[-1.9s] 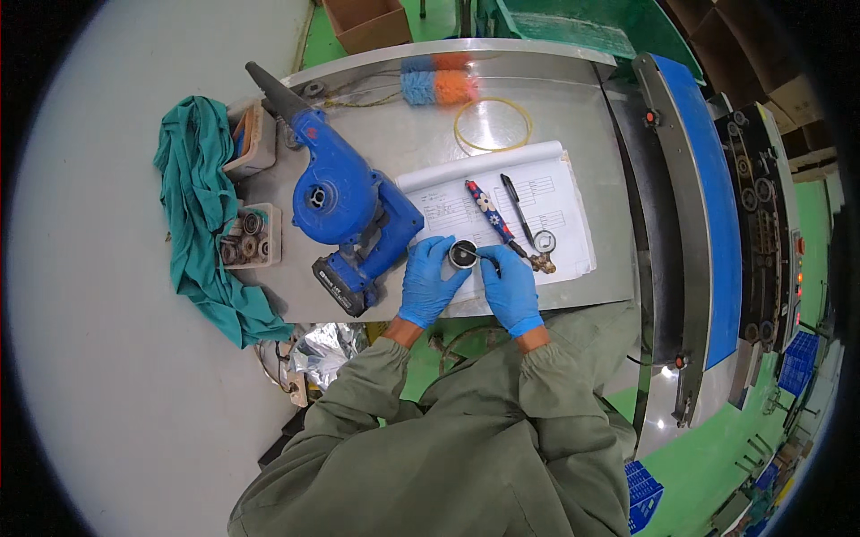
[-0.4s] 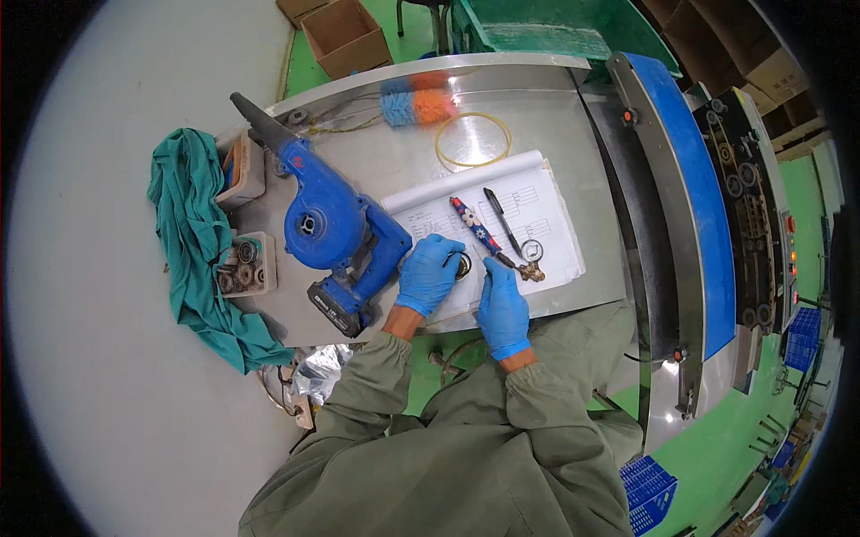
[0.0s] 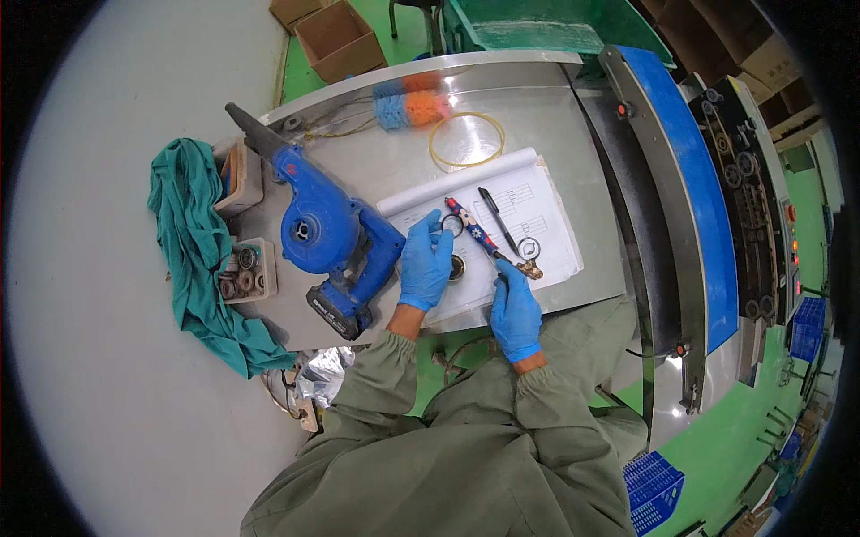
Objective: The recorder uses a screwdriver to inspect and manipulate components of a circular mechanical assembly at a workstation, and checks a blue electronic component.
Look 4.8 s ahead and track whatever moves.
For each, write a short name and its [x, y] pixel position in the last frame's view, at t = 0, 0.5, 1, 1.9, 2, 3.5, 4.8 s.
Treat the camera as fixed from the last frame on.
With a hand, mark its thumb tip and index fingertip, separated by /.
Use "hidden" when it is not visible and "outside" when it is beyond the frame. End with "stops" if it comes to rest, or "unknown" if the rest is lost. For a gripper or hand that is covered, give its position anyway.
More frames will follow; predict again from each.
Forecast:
round metal wheel assembly: [456, 267] [450, 267] [471, 280] [545, 273] [553, 272] [551, 251] [536, 245]
black ring: [451, 226] [466, 242] [466, 242] hidden hidden hidden hidden
black-handled screwdriver: [496, 285] [505, 298] hidden hidden hidden [659, 320] [719, 351]
left hand: [450, 240]/[444, 221] [456, 284]/[450, 246] [475, 302]/[482, 252] [538, 319]/[567, 225] [545, 325]/[576, 221] [471, 223]/[595, 191] [482, 191]/[577, 190]
right hand: [503, 280]/[503, 263] [502, 289]/[499, 275] [496, 294]/[489, 272] [573, 285]/[544, 255] [581, 282]/[551, 251] [610, 330]/[641, 283] [718, 359]/[723, 294]

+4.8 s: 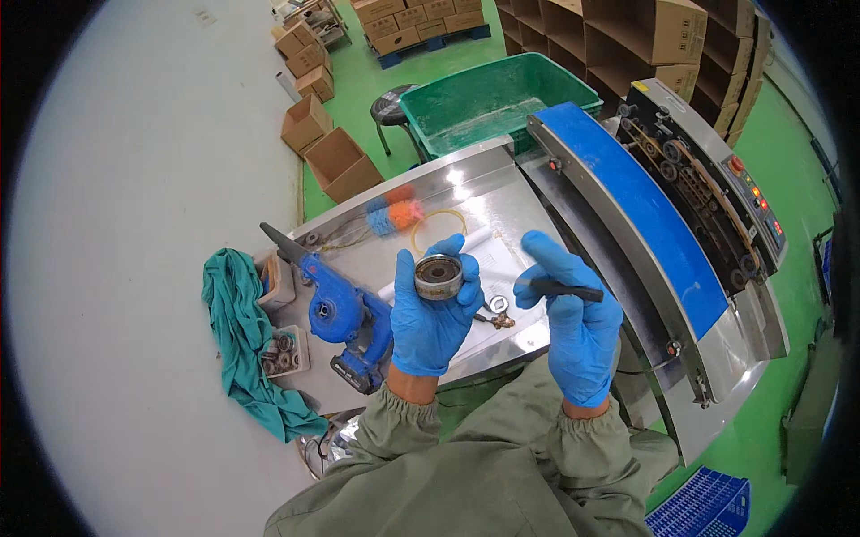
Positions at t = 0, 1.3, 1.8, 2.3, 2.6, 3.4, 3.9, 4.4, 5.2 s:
round metal wheel assembly: [438, 277] [420, 307] [414, 310] [416, 310] [414, 309] [406, 288] [400, 290] [397, 290] [441, 335]
black-handled screwdriver: [558, 289] [484, 329] [481, 334] [482, 330] [478, 325] [457, 301] [454, 302] [466, 303] [455, 307]
left hand: [399, 253]/[458, 236] [399, 275]/[443, 293] [395, 280]/[440, 290] [396, 281]/[442, 289] [398, 282]/[442, 287] [376, 279]/[411, 257] [373, 283]/[400, 263] [373, 280]/[400, 262] [452, 327]/[456, 317]
right hand: [554, 293]/[538, 249] [463, 335]/[474, 312] [466, 335]/[471, 320] [469, 328]/[474, 315] [468, 324]/[471, 311] [427, 326]/[436, 303] [424, 316]/[438, 301] [438, 316]/[448, 301] [443, 339]/[441, 308]

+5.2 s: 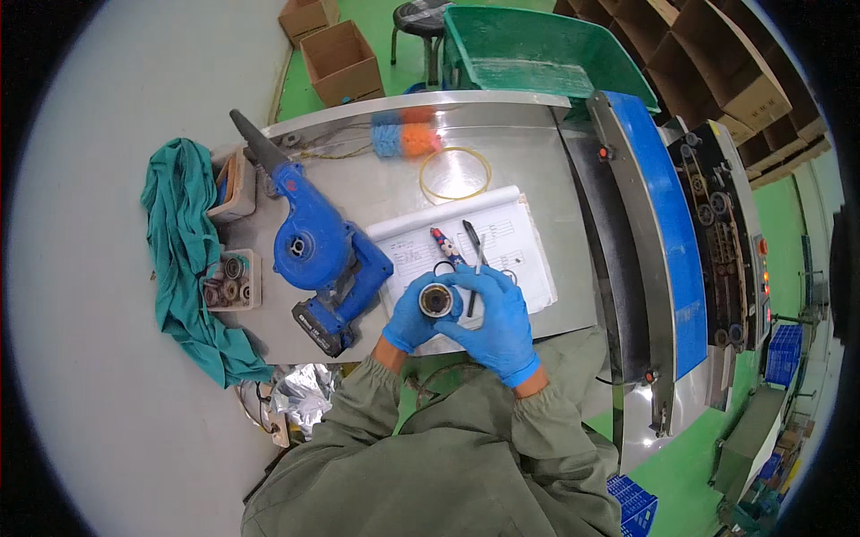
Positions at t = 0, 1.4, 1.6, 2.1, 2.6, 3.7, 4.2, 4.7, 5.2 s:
black-handled screwdriver: [476, 282] [557, 342] [583, 354] [580, 358] [586, 371] hidden hidden hidden hidden
green cloth: [183, 255] [165, 239] [166, 220] [173, 250] stops
blue plastic type case: hidden [221, 193] [221, 193] [223, 187] [225, 181] [503, 311] [526, 337] [540, 349] [548, 360]
left hand: [450, 293]/[454, 281] [187, 192]/[182, 185] [169, 193]/[169, 186] [218, 174]/[212, 175] [240, 193]/[220, 197] [499, 349]/[483, 299] [518, 354]/[504, 309] [527, 372]/[528, 323] [537, 393]/[532, 337]
right hand: [449, 316]/[459, 280] [552, 343]/[563, 324] [571, 359]/[581, 341] [571, 361]/[577, 345] [578, 368]/[584, 355] [505, 336]/[503, 300] [530, 350]/[514, 330] [553, 363]/[540, 330] [564, 372]/[547, 342]

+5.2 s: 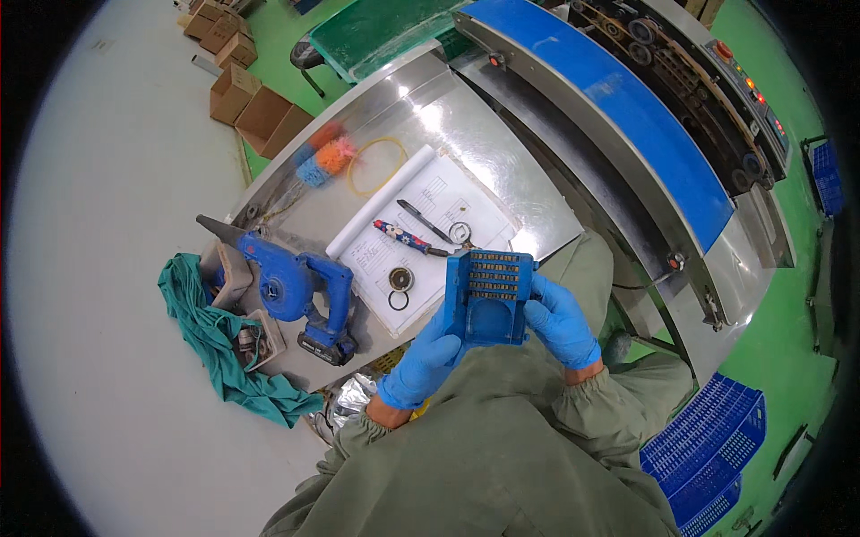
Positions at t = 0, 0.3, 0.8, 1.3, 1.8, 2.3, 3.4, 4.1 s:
blue plastic type case: [490, 298] [498, 299] [504, 300] [505, 303] [505, 303] [505, 304] [395, 299] [249, 260]
left hand: [458, 340]/[478, 280] [461, 346]/[487, 287] [465, 349]/[493, 295] [464, 348]/[491, 297] [466, 350]/[491, 295] [471, 349]/[489, 290] [379, 321]/[372, 294] [238, 262]/[240, 267]
right hand: [526, 304]/[508, 278] [537, 305]/[515, 279] [546, 306]/[523, 279] [545, 309]/[524, 284] [547, 311]/[524, 281] [545, 314]/[525, 279] [398, 309]/[392, 288] [545, 267]/[538, 261]

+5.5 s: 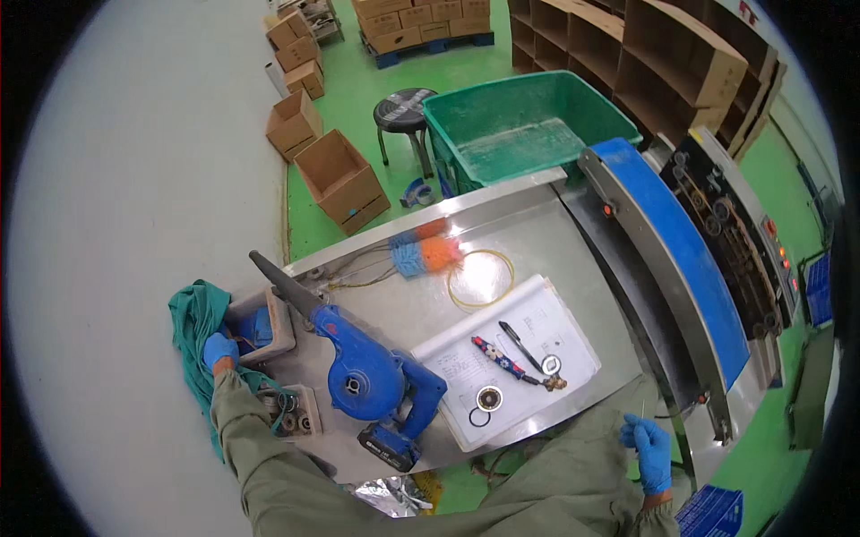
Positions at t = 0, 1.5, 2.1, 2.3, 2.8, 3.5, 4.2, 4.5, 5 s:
black-handled screwdriver: [641, 422] [630, 453] [616, 454] [605, 454] hidden hidden hidden [611, 441] [621, 438]
green cloth: [199, 342] [235, 397] stops
grimy blue plastic type case: hidden [577, 438] [579, 444] [575, 444] [579, 445] [575, 443] [596, 449] [583, 447] [585, 443]
left hand: [231, 332]/[225, 330] [565, 409]/[587, 403] [582, 410]/[589, 401] [578, 412]/[583, 413] [594, 432]/[578, 397] [590, 472]/[567, 394] [594, 483]/[576, 406] stops
right hand: [639, 428]/[630, 420] [630, 463]/[632, 437] [630, 463]/[627, 446] [621, 463]/[614, 447] [600, 455]/[597, 439] [589, 451]/[578, 429] unknown

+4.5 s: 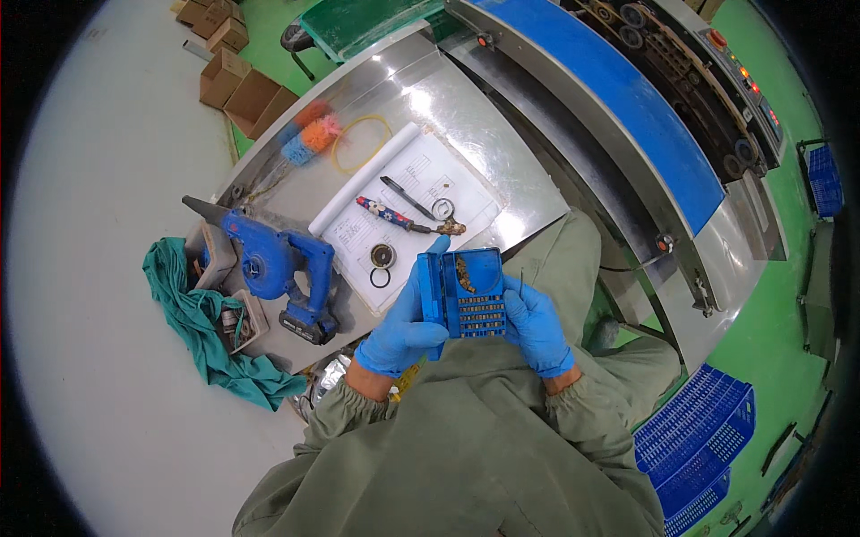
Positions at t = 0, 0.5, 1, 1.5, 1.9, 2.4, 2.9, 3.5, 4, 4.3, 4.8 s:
black-handled screwdriver: [520, 291] [535, 287] [520, 310] [494, 326] [493, 330] [496, 322] [441, 219] [452, 188] [444, 237] [470, 245] [475, 255]
grimy blue plastic type case: [466, 295] [470, 291] [472, 290] [476, 296] [476, 298] [473, 294] [375, 296] [359, 289] [388, 273] [401, 272] [409, 275]
left hand: [447, 335]/[449, 242] [452, 332]/[451, 240] [461, 329]/[454, 241] [466, 332]/[460, 246] [464, 337]/[459, 245] [460, 334]/[457, 242] [353, 330]/[355, 259] [336, 322]/[340, 258] [370, 305]/[366, 241] [386, 304]/[381, 235] [386, 307]/[389, 236]
right hand: [508, 292]/[488, 278] [513, 290]/[504, 272] [514, 310]/[512, 292] [513, 301]/[511, 301] [510, 307]/[511, 305] [509, 304]/[506, 297] [441, 217]/[444, 212] [459, 186]/[461, 185] [437, 245]/[427, 238] [450, 251]/[435, 244] [457, 261]/[450, 257]

